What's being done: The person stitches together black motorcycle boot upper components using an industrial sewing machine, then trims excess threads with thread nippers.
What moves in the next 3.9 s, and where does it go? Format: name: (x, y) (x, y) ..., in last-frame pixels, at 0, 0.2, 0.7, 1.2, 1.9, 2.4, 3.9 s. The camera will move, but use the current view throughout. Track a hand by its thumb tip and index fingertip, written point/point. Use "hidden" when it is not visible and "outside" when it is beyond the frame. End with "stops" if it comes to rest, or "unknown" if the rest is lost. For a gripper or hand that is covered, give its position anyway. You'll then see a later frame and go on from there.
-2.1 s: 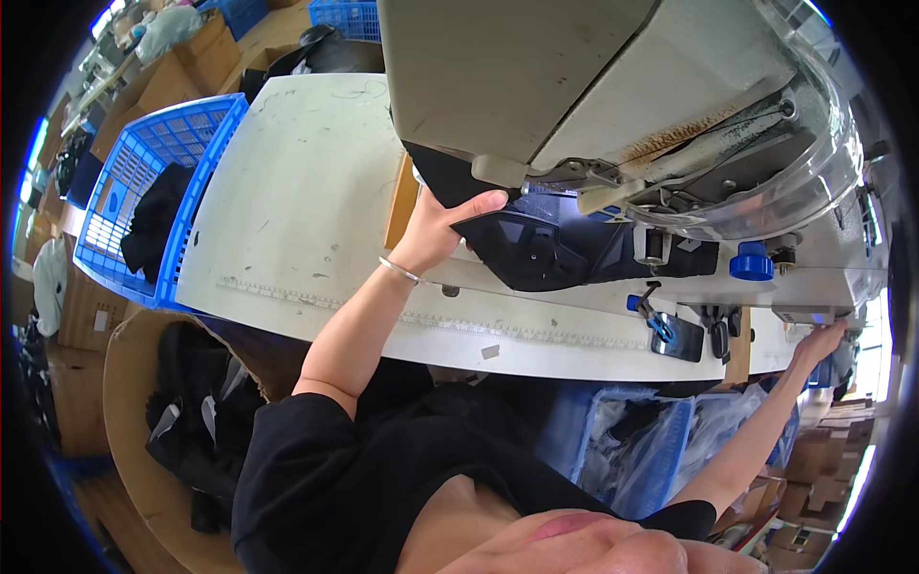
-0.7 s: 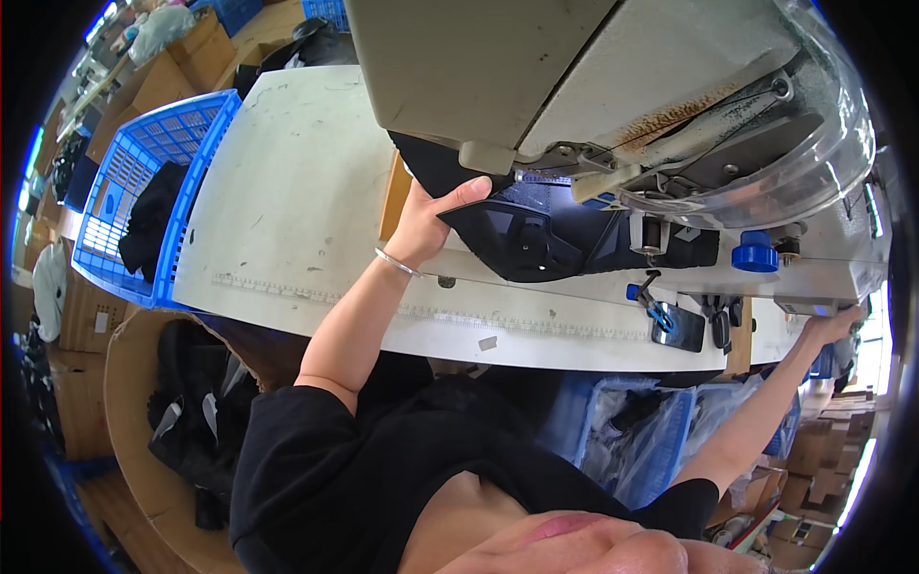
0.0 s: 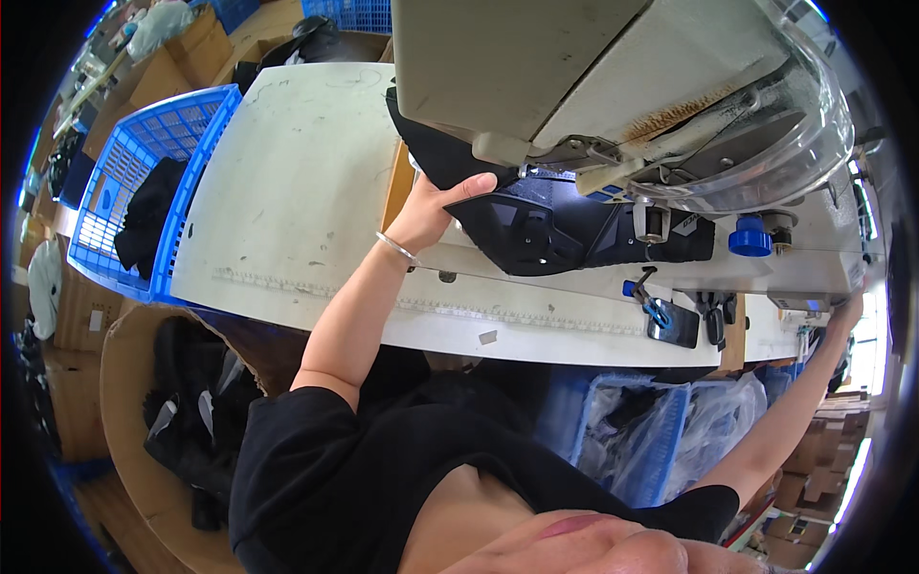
black motorcycle boot upper: (534, 227) (532, 227) (540, 226) (496, 211) stops
left hand: (492, 181)/(480, 151) (489, 171)/(483, 155) (389, 144)/(384, 118) (452, 215)/(498, 182) (474, 229)/(519, 195) (481, 234)/(517, 199) (489, 230)/(518, 199)
right hand: (862, 281)/(855, 272) (857, 281)/(852, 273) (739, 329)/(758, 307) (626, 138)/(647, 119) (726, 286)/(732, 272) (857, 290)/(851, 279) (861, 289)/(860, 278)

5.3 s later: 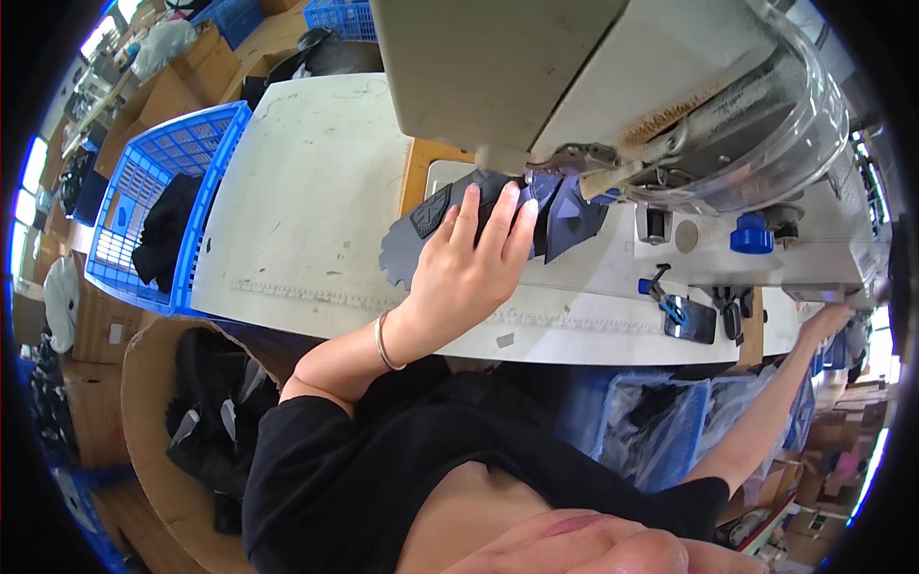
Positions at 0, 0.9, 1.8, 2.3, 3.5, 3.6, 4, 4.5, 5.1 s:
left hand: (507, 233)/(525, 207) (511, 235)/(524, 206) (511, 231)/(525, 204) (508, 230)/(523, 204) (512, 218)/(521, 198) stops
right hand: (855, 295)/(858, 282) (857, 306)/(851, 293) (849, 303)/(843, 291) (556, 255)/(583, 207) (596, 211)/(609, 185) (596, 213)/(610, 186) (596, 203)/(605, 190) (589, 211)/(600, 196) (853, 316)/(849, 300)

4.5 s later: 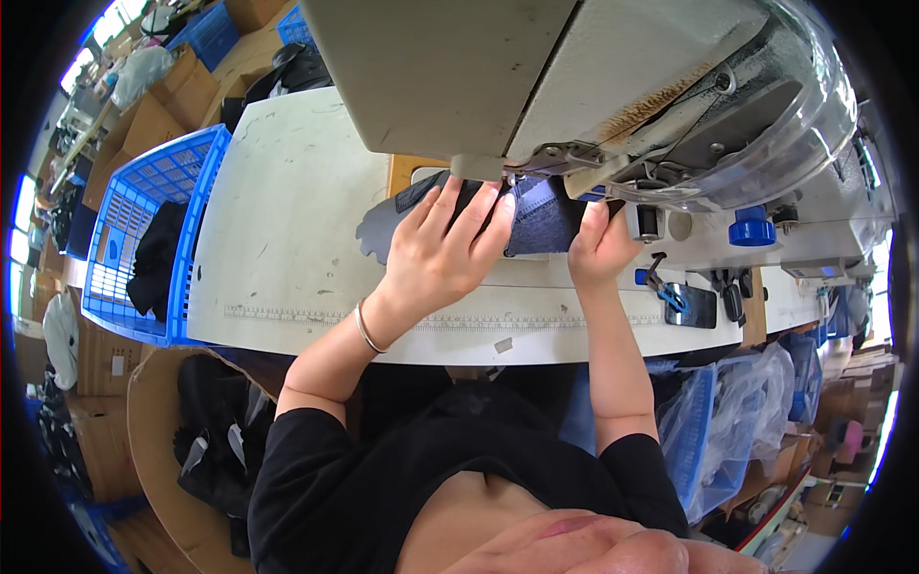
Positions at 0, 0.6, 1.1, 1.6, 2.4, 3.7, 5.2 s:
black motorcycle boot upper: (495, 215) (503, 216) (499, 216) (500, 216) (495, 215) (502, 215) (441, 178)
left hand: (488, 216)/(501, 196) (493, 218)/(506, 202) (485, 221)/(500, 207) (489, 224)/(504, 211) (483, 209)/(498, 200) (486, 210)/(494, 199) (472, 133)/(481, 129)
right hand: (577, 207)/(588, 191) (854, 288)/(849, 271) (873, 238)/(872, 222) (865, 251)/(865, 240) (568, 224)/(576, 190) (576, 223)/(590, 195) (553, 140)/(550, 134)

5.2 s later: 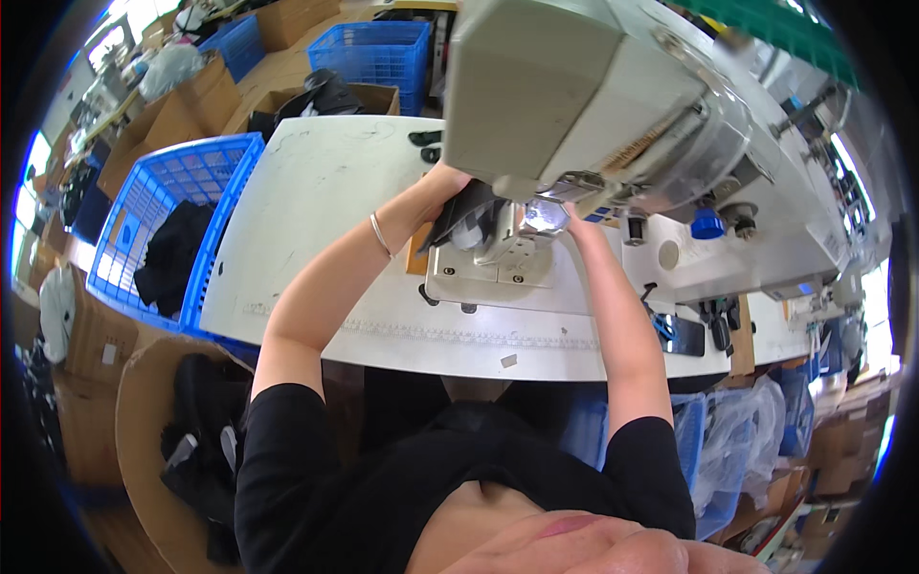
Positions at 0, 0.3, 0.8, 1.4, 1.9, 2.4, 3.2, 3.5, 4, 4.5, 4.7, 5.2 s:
black motorcycle boot upper: (462, 208) (358, 166) (248, 218) (196, 417) hidden hidden hidden hidden hidden hidden hidden hidden
black motorcycle boot upper: hidden hidden hidden hidden (189, 258) (198, 264) (173, 211) (205, 151) (346, 229) (330, 278) (354, 284) (465, 364)
left hand: (494, 170)/(500, 167) (389, 208)/(345, 187) (319, 273)/(244, 249) (183, 393)/(158, 397) (198, 225)/(194, 223) (219, 250)/(214, 253) (138, 204)/(139, 204) (181, 250)/(181, 222) (387, 333)/(370, 297) (319, 334)/(285, 293) (313, 320)/(299, 288) (496, 302)/(488, 298)
right hand: (560, 182)/(557, 177) (582, 246)/(573, 248) (491, 314)/(481, 313) (425, 354)/(417, 346) (322, 331)/(317, 320) (323, 340)/(314, 331) (316, 326)/(315, 320) (296, 307)/(296, 297) (376, 294)/(377, 297) (388, 267)/(405, 271) (428, 266)/(434, 264) (530, 325)/(520, 317)

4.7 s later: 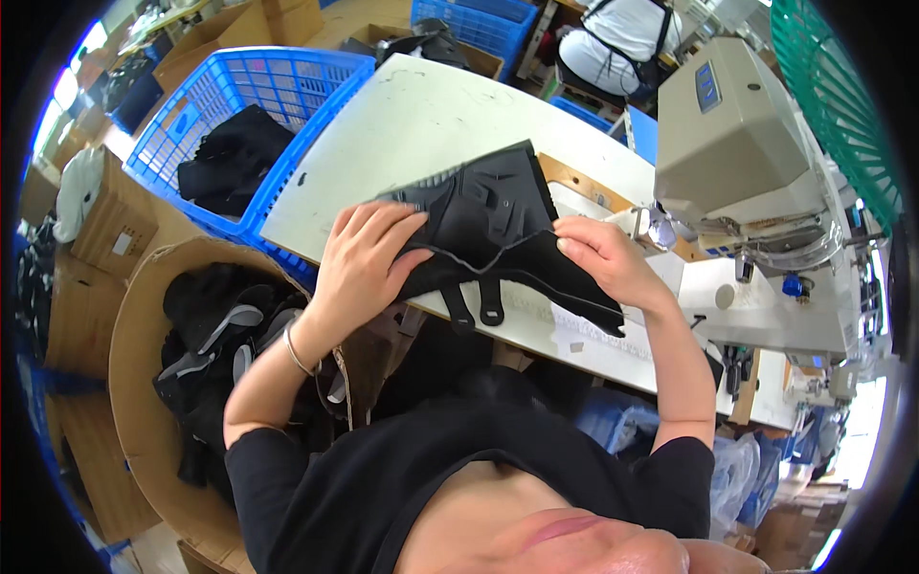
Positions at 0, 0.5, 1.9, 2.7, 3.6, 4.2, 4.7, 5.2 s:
black motorcycle boot upper: (481, 237) (541, 339) (534, 362) (524, 361) (527, 352) (523, 362) (526, 366) (530, 339)
left hand: (423, 259)/(420, 223) (584, 291)/(573, 285) (553, 315)/(550, 307) (564, 294)/(554, 284) (572, 301)/(560, 295) (575, 316)/(564, 309) (577, 315)/(565, 308) (542, 293)/(539, 291)
right hand: (562, 243)/(560, 242) (611, 320)/(603, 310) (591, 346)/(578, 331) (606, 363)/(604, 340) (598, 319)/(600, 310) (610, 320)/(605, 322) (555, 359)/(561, 342) (512, 347)/(516, 339)

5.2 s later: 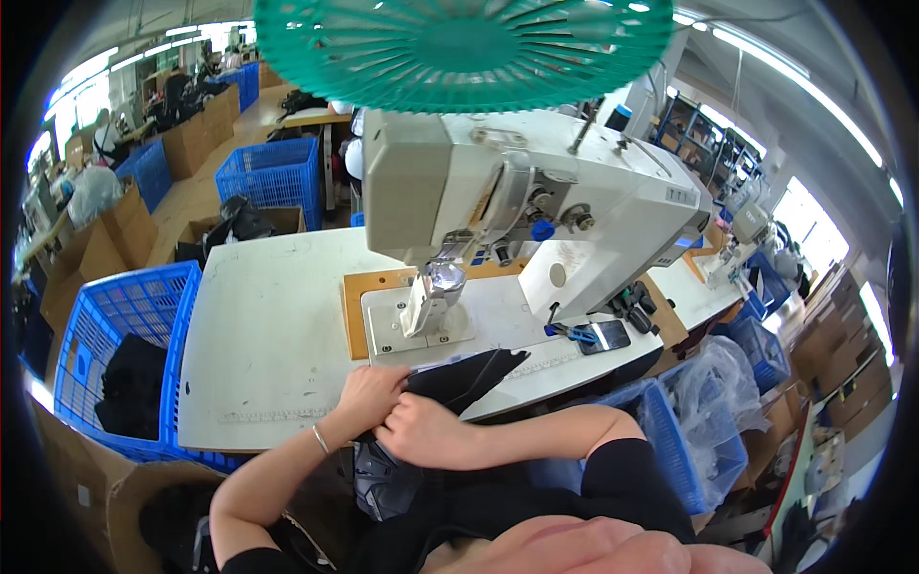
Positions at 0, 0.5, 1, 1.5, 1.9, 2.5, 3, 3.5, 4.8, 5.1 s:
black motorcycle boot upper: (416, 423) (418, 431) (423, 427) (427, 436) (420, 439) (426, 443) (416, 421) (409, 373) stops
left hand: (402, 383)/(400, 383) (402, 391)/(397, 385) (413, 394)/(393, 392) (417, 398)/(391, 398) (419, 397)/(392, 396) (426, 396)/(404, 388) (429, 367)/(409, 371) (424, 280)/(409, 282) (410, 276)/(412, 260) (410, 265)/(411, 253)
right hand: (399, 437)/(399, 430) (439, 385)/(433, 379) (448, 389)/(458, 383) (460, 384)/(479, 374) (450, 386)/(446, 385) (469, 401)/(458, 410) (491, 381)/(500, 364) (467, 289)/(471, 288) (474, 273)/(473, 262) (481, 273)/(480, 263)

